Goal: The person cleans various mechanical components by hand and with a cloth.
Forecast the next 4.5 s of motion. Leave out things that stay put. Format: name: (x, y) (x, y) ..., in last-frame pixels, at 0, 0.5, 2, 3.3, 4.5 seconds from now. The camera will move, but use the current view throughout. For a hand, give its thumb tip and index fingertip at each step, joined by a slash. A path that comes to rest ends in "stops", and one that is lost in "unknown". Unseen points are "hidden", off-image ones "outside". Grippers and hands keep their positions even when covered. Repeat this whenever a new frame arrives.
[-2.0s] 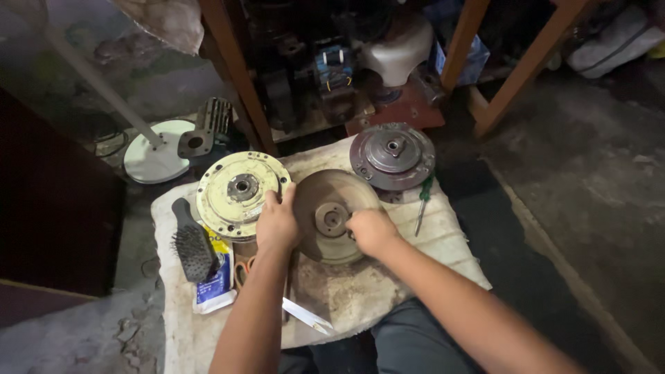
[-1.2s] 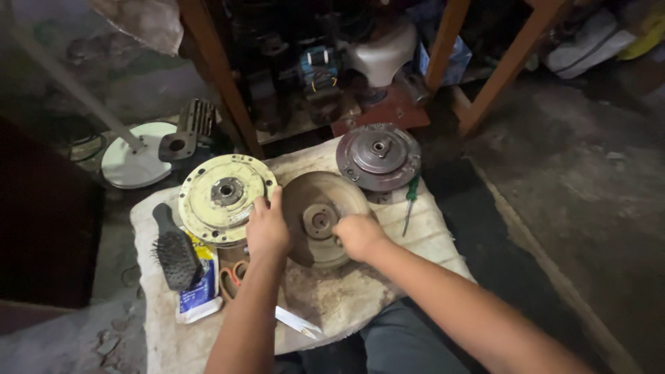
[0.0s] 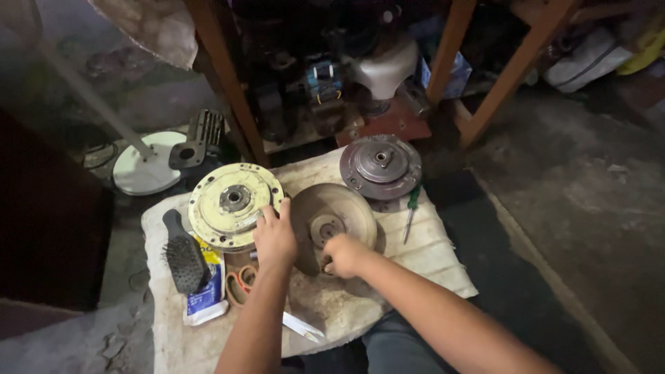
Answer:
round metal fan motor cover: (330, 230) (331, 227) (341, 203) (344, 210) (341, 210)
left hand: (286, 230)/(284, 202) (293, 230)/(285, 198) (306, 203)/(304, 169) (307, 217)/(316, 184) (302, 217)/(303, 187)
right hand: (328, 271)/(326, 266) (349, 259)/(344, 255) (363, 211)/(362, 213) (336, 237)/(336, 236) (324, 246)/(327, 241)

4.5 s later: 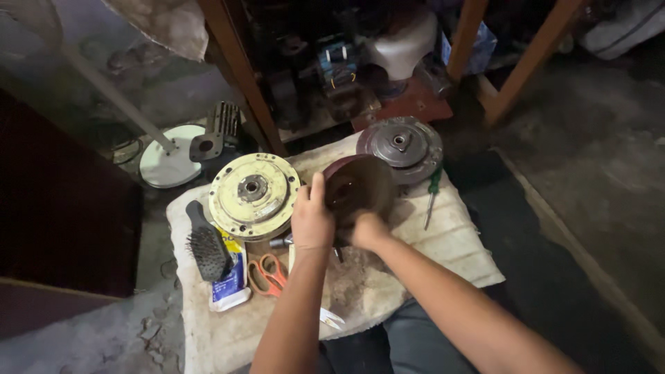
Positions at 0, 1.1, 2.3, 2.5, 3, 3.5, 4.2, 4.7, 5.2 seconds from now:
round metal fan motor cover: (356, 195) (349, 224) (349, 215) (352, 213) (345, 215) stops
small dark piece of abrasive cloth: hidden (364, 201) (355, 210) (357, 214) (349, 216) (350, 220) (358, 211) stops
left hand: (318, 203)/(319, 173) (301, 209)/(307, 190) (306, 217)/(303, 208) (303, 207)/(302, 210) (300, 212)/(296, 212) stops
right hand: (340, 232)/(343, 227) (372, 219)/(368, 217) (357, 224)/(356, 219) (359, 223)/(357, 219) (354, 229)/(351, 225) (353, 232)/(350, 226) (352, 217)/(354, 214) (353, 222)/(353, 217) (355, 224)/(353, 218)

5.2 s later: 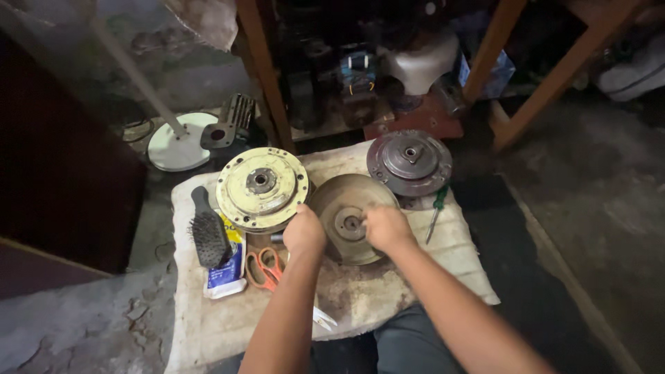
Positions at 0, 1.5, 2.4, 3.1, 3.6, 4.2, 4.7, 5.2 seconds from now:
left hand: (307, 212)/(302, 215) (309, 215)/(303, 216) (310, 219)/(302, 216) (315, 224)/(302, 216) (314, 225)/(305, 213) (314, 226)/(304, 214) (313, 222)/(302, 214) (310, 219)/(301, 211)
right hand: (363, 230)/(362, 224) (365, 241)/(364, 233) (363, 231)/(359, 225) (364, 229)/(362, 223) (366, 220)/(366, 204) (363, 219)/(363, 209) (360, 227)/(363, 221) (360, 224)/(362, 215)

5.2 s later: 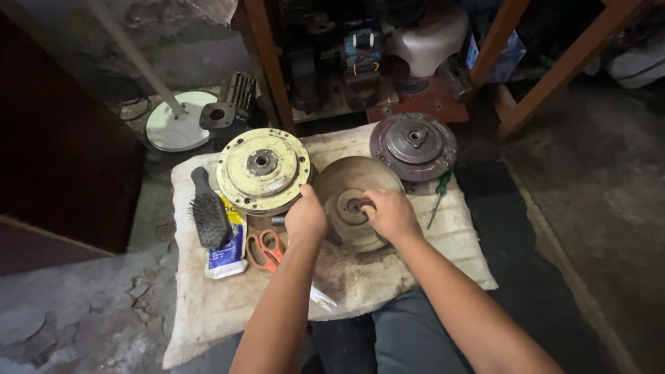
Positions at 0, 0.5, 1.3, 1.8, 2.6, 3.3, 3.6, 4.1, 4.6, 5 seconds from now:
small dark piece of abrasive cloth: (366, 204) (360, 211) (361, 206) (359, 204) (360, 207) (356, 214) (359, 213) (358, 212) (367, 198) (363, 214)
left hand: (312, 200)/(303, 192) (309, 204)/(304, 201) (310, 200)/(304, 199) (319, 211)/(302, 197) (323, 212)/(303, 198) (322, 214)/(304, 202) (324, 215)/(303, 203) (324, 214)/(304, 203) (313, 205)/(306, 200) (319, 210)/(304, 198)
right hand: (363, 206)/(365, 197) (366, 212)/(358, 208) (359, 209)/(364, 204) (363, 205)/(358, 200) (364, 209)/(360, 205) (362, 213)/(352, 205) (365, 213)/(355, 208) (364, 214)/(354, 207) (363, 201)/(366, 190) (362, 217)/(359, 209)

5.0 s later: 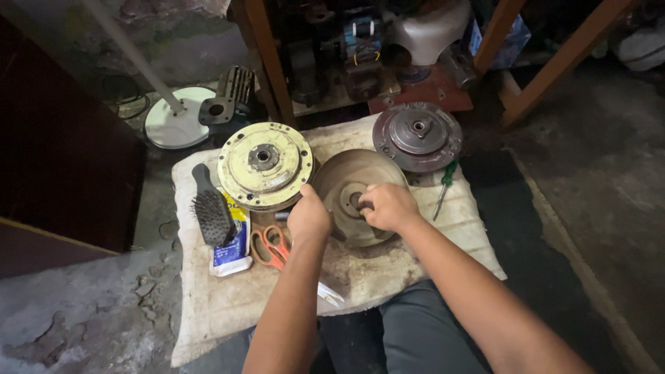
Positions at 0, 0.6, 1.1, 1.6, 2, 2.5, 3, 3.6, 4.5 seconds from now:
small dark piece of abrasive cloth: (365, 207) (367, 195) (364, 209) (365, 199) (365, 201) (363, 204) (365, 202) (369, 192) (370, 196)
right hand: (364, 209)/(360, 202) (364, 199)/(364, 195) (368, 211)/(363, 206) (365, 201)/(362, 193) (364, 208)/(359, 202) (362, 216)/(362, 205) (362, 209)/(362, 198) (367, 202)/(367, 192) (374, 197)/(372, 190)

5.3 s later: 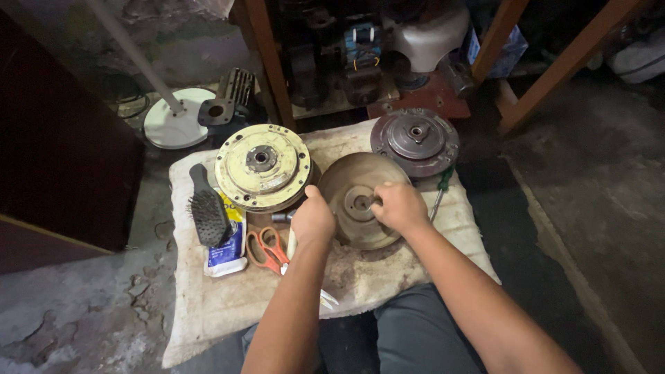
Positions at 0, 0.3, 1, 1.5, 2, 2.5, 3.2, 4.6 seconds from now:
small dark piece of abrasive cloth: (376, 201) (380, 197) (376, 201) (373, 213) (361, 203) (362, 202) (361, 215) (363, 217)
left hand: (320, 204)/(313, 198) (320, 203)/(313, 197) (319, 200)/(313, 197) (325, 207)/(311, 197) (334, 216)/(309, 206) (329, 217)/(309, 207) (326, 208)/(314, 196) (327, 211)/(312, 201)
right hand: (374, 203)/(376, 196) (374, 197)/(375, 189) (372, 203)/(374, 198) (373, 213)/(373, 207) (372, 206)/(369, 204) (366, 204)/(364, 199) (364, 215)/(361, 207) (365, 219)/(359, 211)

